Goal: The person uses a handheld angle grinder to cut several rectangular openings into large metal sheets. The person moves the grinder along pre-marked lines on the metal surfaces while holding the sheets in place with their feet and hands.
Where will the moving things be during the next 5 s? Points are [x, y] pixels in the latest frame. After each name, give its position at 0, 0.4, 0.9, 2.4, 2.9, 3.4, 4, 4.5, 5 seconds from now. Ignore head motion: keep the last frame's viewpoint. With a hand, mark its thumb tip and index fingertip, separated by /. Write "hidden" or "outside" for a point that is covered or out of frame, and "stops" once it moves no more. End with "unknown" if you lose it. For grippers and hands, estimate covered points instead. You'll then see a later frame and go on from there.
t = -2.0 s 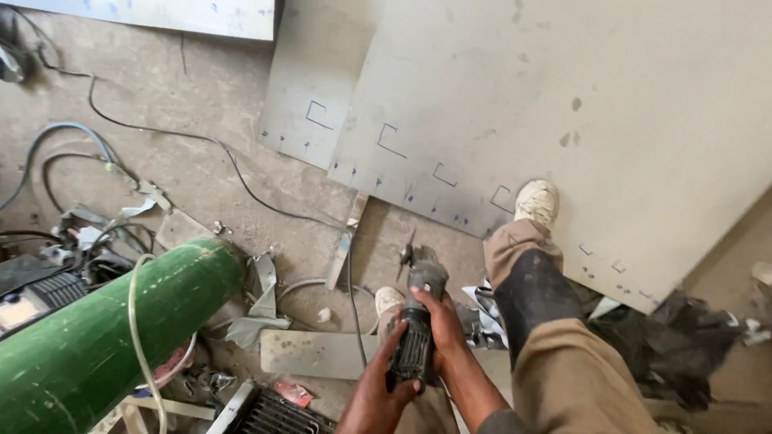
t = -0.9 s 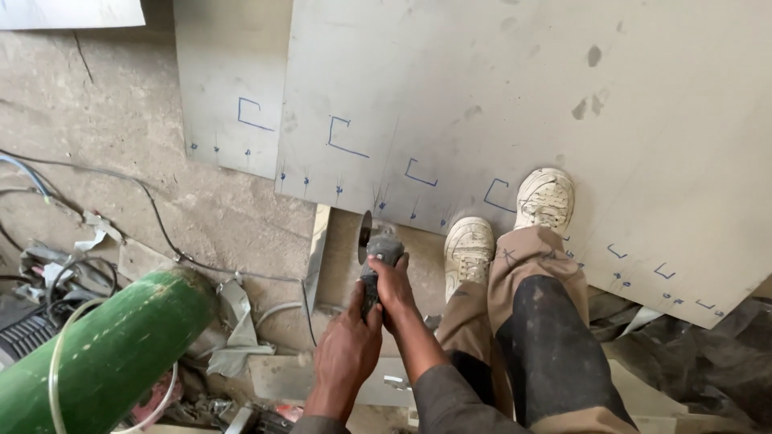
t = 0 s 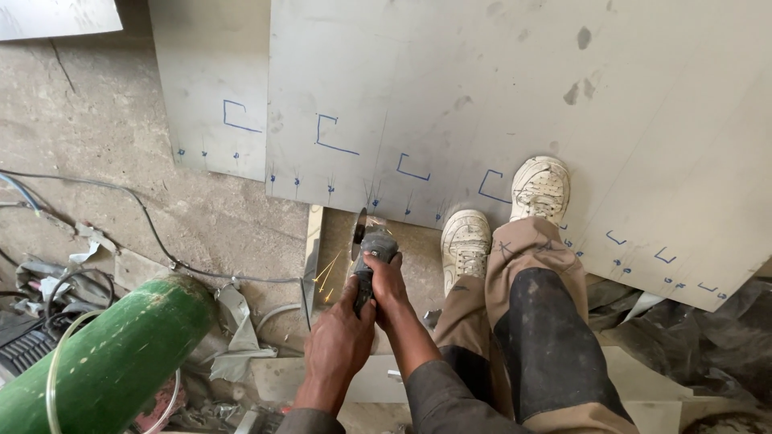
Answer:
left hand: [367, 302]/[351, 276] [367, 303]/[356, 276] [371, 303]/[358, 277] [384, 305]/[367, 281] [385, 306]/[369, 281] [383, 306]/[371, 280] [373, 303]/[369, 271] [376, 301]/[371, 268] [378, 297]/[372, 263]
right hand: [367, 255]/[378, 251] [368, 254]/[380, 254] [371, 256]/[379, 257] [361, 252]/[394, 251] [356, 253]/[387, 251] [360, 252]/[390, 250] [376, 252]/[383, 248] stops

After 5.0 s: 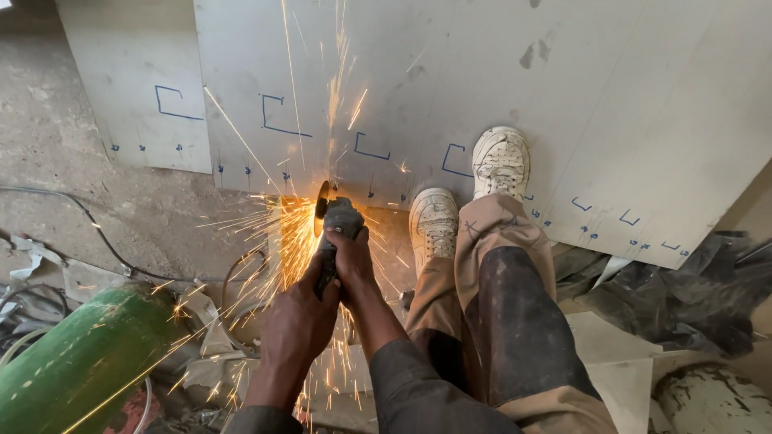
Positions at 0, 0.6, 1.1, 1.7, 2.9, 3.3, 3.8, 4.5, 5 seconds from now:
angle grinder: [337, 235] [339, 229] [340, 229] [342, 224] [348, 215] [346, 215] [347, 212] stops
left hand: [329, 284]/[323, 249] [333, 280]/[323, 247] [335, 279]/[322, 247] [338, 277]/[327, 244] [341, 269]/[333, 233] [341, 267]/[332, 232] [340, 265]/[334, 231] [341, 260]/[331, 227] [341, 259]/[330, 225]
right hand: [331, 232]/[341, 226] [332, 225]/[347, 219] [333, 224]/[346, 221] [335, 221]/[346, 219] [340, 212]/[350, 212] [338, 211]/[351, 209] [338, 210]/[349, 208] [338, 208]/[348, 207] [339, 203]/[350, 199]

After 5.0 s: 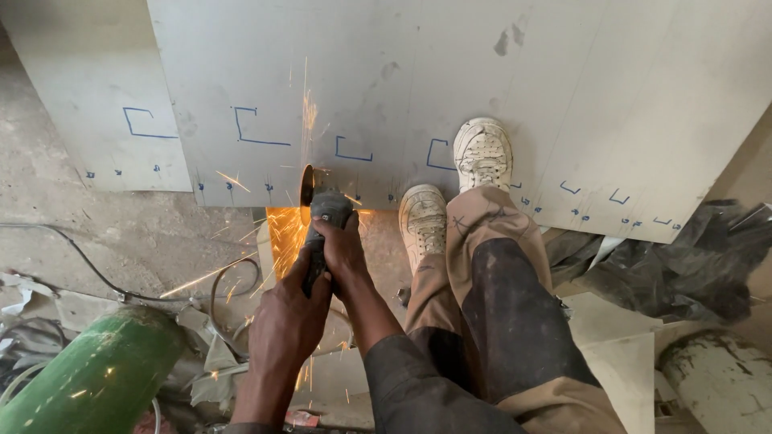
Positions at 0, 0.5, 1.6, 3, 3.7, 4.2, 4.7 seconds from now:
angle grinder: [327, 222] [326, 218] [325, 204] [330, 197] [331, 191] stops
left hand: [322, 279]/[310, 243] [319, 275]/[312, 240] [318, 266]/[306, 229] [325, 263]/[307, 224] [336, 256]/[313, 228] [330, 256]/[310, 226] [335, 267]/[313, 214]
right hand: [317, 219]/[330, 212] [316, 217]/[327, 211] [315, 204]/[339, 189] [317, 197]/[333, 188] [302, 187]/[352, 173] stops

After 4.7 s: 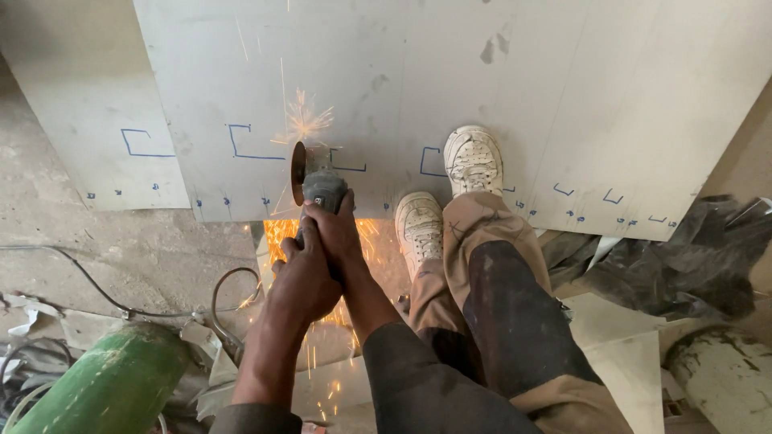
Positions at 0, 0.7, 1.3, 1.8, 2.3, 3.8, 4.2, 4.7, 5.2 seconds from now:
angle grinder: [321, 201] [319, 192] [316, 180] [317, 179] [319, 172] [319, 155] [319, 150] [320, 146] [318, 134]
left hand: [328, 280]/[306, 228] [324, 277]/[300, 216] [323, 269]/[299, 205] [319, 265]/[301, 204] [327, 258]/[302, 196] [327, 242]/[302, 179] [327, 241]/[302, 177] [326, 234]/[302, 172] [324, 228]/[299, 163]
right hand: [292, 198]/[343, 184] [295, 192]/[345, 176] [293, 177]/[341, 165] [288, 173]/[337, 164] [289, 169]/[340, 157] [297, 155]/[347, 146] [294, 146]/[345, 139] [293, 142]/[344, 133] [288, 124]/[342, 116]

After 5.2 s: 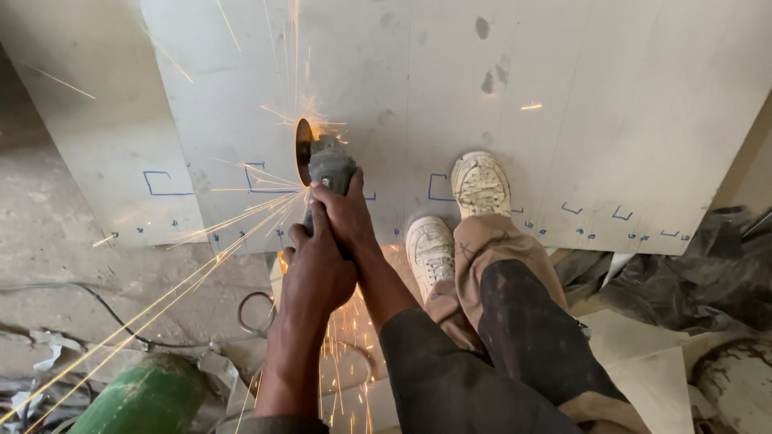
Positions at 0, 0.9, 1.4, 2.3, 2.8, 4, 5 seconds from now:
angle grinder: [329, 180] [326, 162] [328, 166] [326, 151] [326, 142] [307, 140] [316, 108]
left hand: [338, 269]/[312, 206] [337, 255]/[308, 191] [339, 254]/[309, 193] [334, 247]/[307, 181] [333, 237]/[306, 174] [335, 216]/[291, 165] [328, 208]/[301, 139]
right hand: [301, 174]/[351, 158] [299, 166]/[347, 146] [299, 164]/[347, 149] [296, 152]/[349, 136] [299, 144]/[348, 130] [288, 170]/[319, 138] [284, 97]/[347, 100]

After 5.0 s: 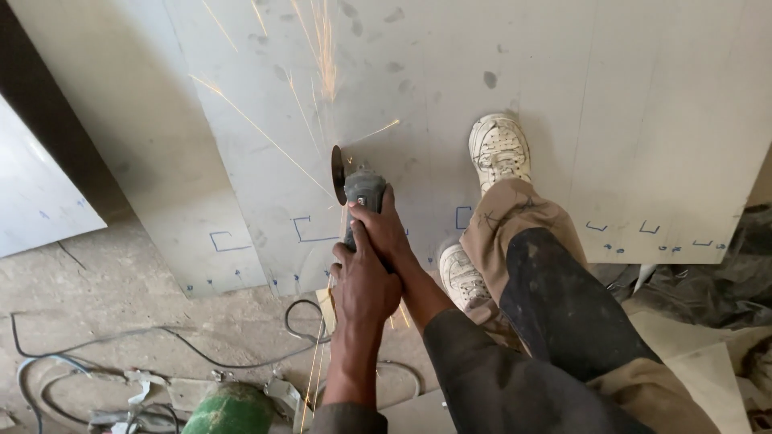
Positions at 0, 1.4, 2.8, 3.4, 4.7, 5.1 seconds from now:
angle grinder: [363, 199] [360, 184] [355, 163] [349, 141] [349, 127] [350, 124]
left hand: [383, 282]/[353, 224] [380, 268]/[349, 211] [375, 247]/[344, 190] [371, 232]/[338, 171] [369, 220]/[338, 159] [368, 214]/[337, 155]
right hand: [340, 199]/[384, 180] [337, 187]/[381, 164] [326, 165]/[373, 145] [318, 145]/[367, 124] [322, 131]/[370, 113] [321, 128]/[370, 109]

